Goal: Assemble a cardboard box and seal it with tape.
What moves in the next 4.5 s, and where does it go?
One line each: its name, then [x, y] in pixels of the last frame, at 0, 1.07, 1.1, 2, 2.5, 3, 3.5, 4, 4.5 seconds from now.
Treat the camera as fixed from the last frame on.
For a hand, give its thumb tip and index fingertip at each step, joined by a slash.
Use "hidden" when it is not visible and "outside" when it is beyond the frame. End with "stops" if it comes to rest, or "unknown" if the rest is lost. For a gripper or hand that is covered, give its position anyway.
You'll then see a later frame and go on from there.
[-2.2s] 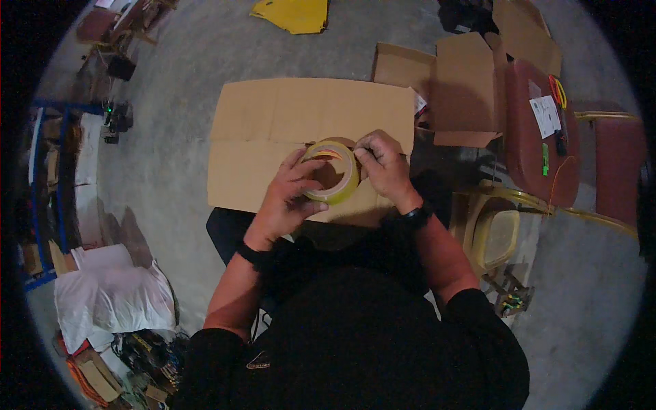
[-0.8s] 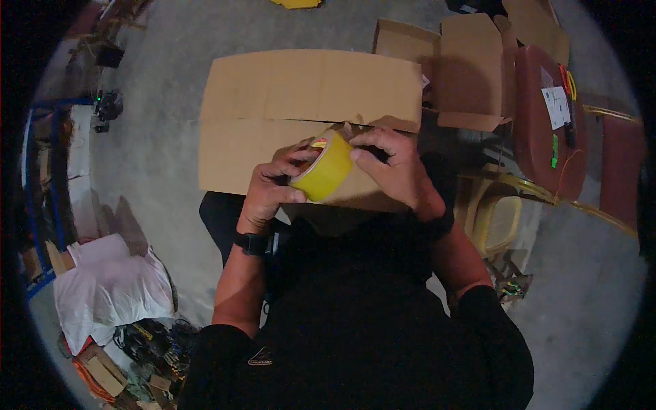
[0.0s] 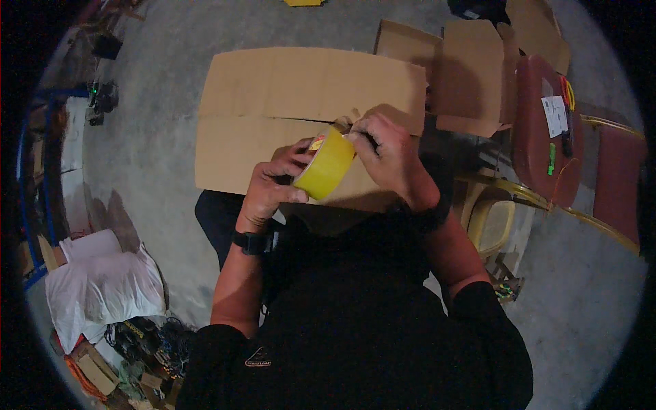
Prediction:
left hand: [308, 204]/[311, 178] [303, 207]/[308, 184] [303, 208]/[309, 184] [317, 190]/[317, 166] [319, 187]/[319, 164] [317, 190]/[319, 165] [322, 185]/[319, 165] [324, 188]/[320, 169] [326, 186]/[320, 164]
right hand: [356, 136]/[356, 132] [348, 140]/[345, 134] [348, 138]/[345, 133] [348, 124]/[346, 121] [356, 126]/[349, 116] [356, 123]/[350, 118] [359, 127]/[353, 102] [353, 121]/[353, 115] [370, 112]/[355, 107]

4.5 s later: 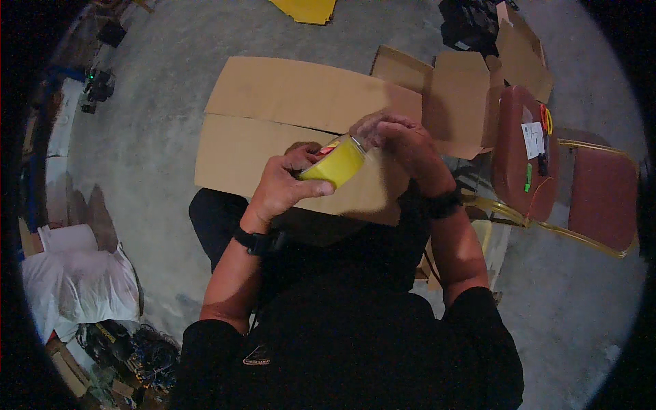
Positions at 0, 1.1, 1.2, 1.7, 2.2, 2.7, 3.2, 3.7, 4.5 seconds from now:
yellow packing tape roll: [333, 163] [332, 169] [335, 170] [309, 172] [302, 162] [281, 133] [279, 124] [255, 60] [399, 99]
left hand: [330, 192]/[324, 171] [317, 210]/[319, 182] [321, 206]/[322, 181] [288, 209]/[298, 184] [292, 195]/[290, 162] [268, 164]/[263, 125] [252, 140]/[260, 112] [203, 83]/[229, 48] [376, 86]/[394, 89]
right hand: [377, 127]/[363, 122] [390, 110]/[390, 112] [385, 109]/[384, 110] [446, 87]/[443, 87] [460, 113]/[451, 103] [471, 128]/[463, 118] [498, 143]/[469, 123] [375, 160]/[387, 121] [402, 169]/[408, 161]

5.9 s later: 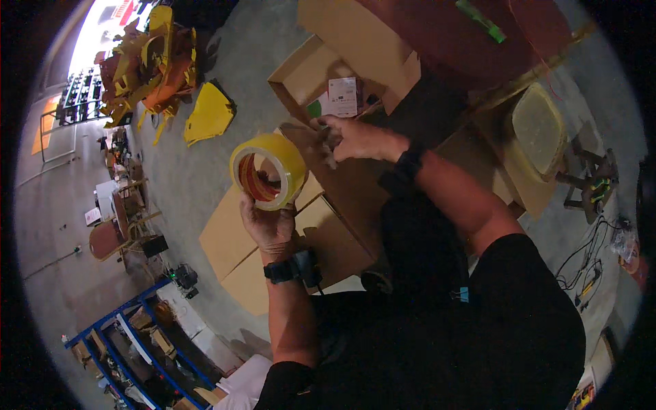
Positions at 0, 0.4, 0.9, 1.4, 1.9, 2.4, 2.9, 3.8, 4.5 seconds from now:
yellow packing tape roll: [268, 172] [268, 171] [269, 172] [267, 172] [272, 171] [279, 168] [278, 171] [275, 180] [300, 178]
left hand: [240, 197]/[254, 172] [242, 195]/[255, 171] [242, 196]/[256, 172] [242, 198]/[254, 173] [250, 195]/[261, 174] [263, 199]/[265, 169] [265, 200]/[257, 172] [246, 204]/[226, 179] [262, 204]/[251, 173]
right hand: [333, 158]/[313, 129] [345, 146]/[328, 131] [359, 145]/[345, 136] [329, 142]/[329, 127] [355, 135]/[350, 128] [403, 120]/[398, 120] [389, 138]/[384, 103] [373, 145]/[369, 142] [412, 145]/[408, 138]

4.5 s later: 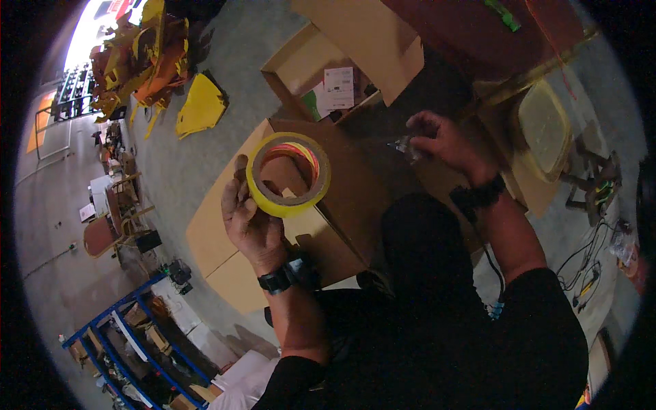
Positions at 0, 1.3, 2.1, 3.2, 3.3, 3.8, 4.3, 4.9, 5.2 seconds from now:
yellow packing tape roll: [289, 174] [407, 155] [351, 162] [129, 286] [246, 166] [277, 154] [237, 167] [245, 197] [240, 207]
left hand: [247, 203]/[236, 169] [290, 166]/[282, 150] [308, 166]/[293, 145] [265, 140]/[272, 103] [282, 133]/[284, 102] [264, 149]/[257, 132] [233, 179]/[214, 176] [240, 197]/[222, 200] [244, 198]/[212, 206]
right hand: [412, 138]/[408, 131] [385, 137]/[387, 139] [377, 107]/[375, 104] unknown

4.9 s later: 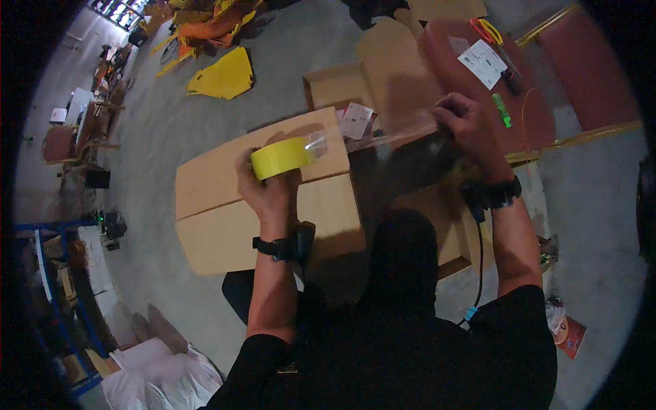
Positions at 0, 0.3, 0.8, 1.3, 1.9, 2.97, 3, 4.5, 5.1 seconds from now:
yellow packing tape roll: [283, 158] [273, 164] [241, 176] [225, 184] [237, 192] [236, 207] [234, 207] [217, 209] [224, 206]
left hand: [278, 156]/[260, 149] [280, 158]/[249, 150] [231, 169]/[228, 160] [209, 178]/[218, 173] [223, 183]/[231, 176] [230, 191]/[232, 190] [227, 192]/[229, 191] [210, 197]/[214, 193] [232, 193]/[226, 193]
right hand: [433, 111]/[434, 112] [435, 134]/[434, 135] [438, 149]/[437, 151] [440, 159]/[439, 160] [438, 176]/[436, 175] [394, 166]/[393, 164] [390, 167]/[388, 165] [344, 181]/[334, 182] [339, 190]/[331, 187]

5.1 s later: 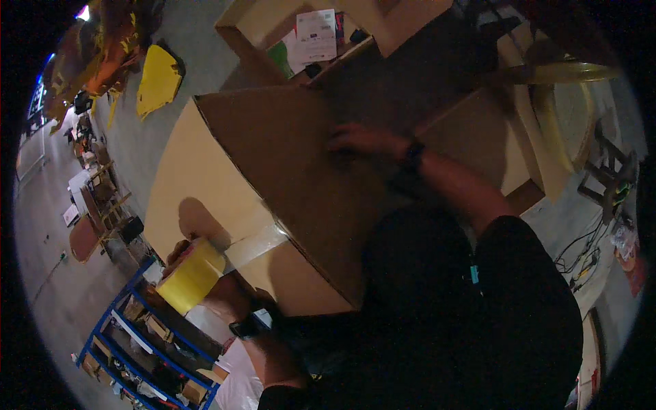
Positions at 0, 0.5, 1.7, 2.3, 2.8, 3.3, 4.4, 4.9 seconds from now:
yellow packing tape roll: [192, 277] [195, 274] [211, 233] [162, 244] [171, 258] [168, 272] [302, 345] [317, 335]
large brown cardboard box: [259, 205] [259, 205] [211, 277] [198, 263] [189, 338] [183, 378] stops
left hand: [190, 259]/[187, 258] [184, 266]/[181, 257] [209, 262]/[166, 256] [230, 300]/[224, 300] [249, 325]/[235, 313] [179, 281]/[163, 262] [296, 348]/[291, 333] [298, 334]/[311, 325]
right hand: [332, 146]/[324, 142] [329, 145]/[324, 146] [244, 240]/[197, 205] [165, 234]/[138, 227] [159, 245]/[146, 253] [218, 253]/[191, 237] [221, 243]/[194, 230] [217, 236]/[190, 224]

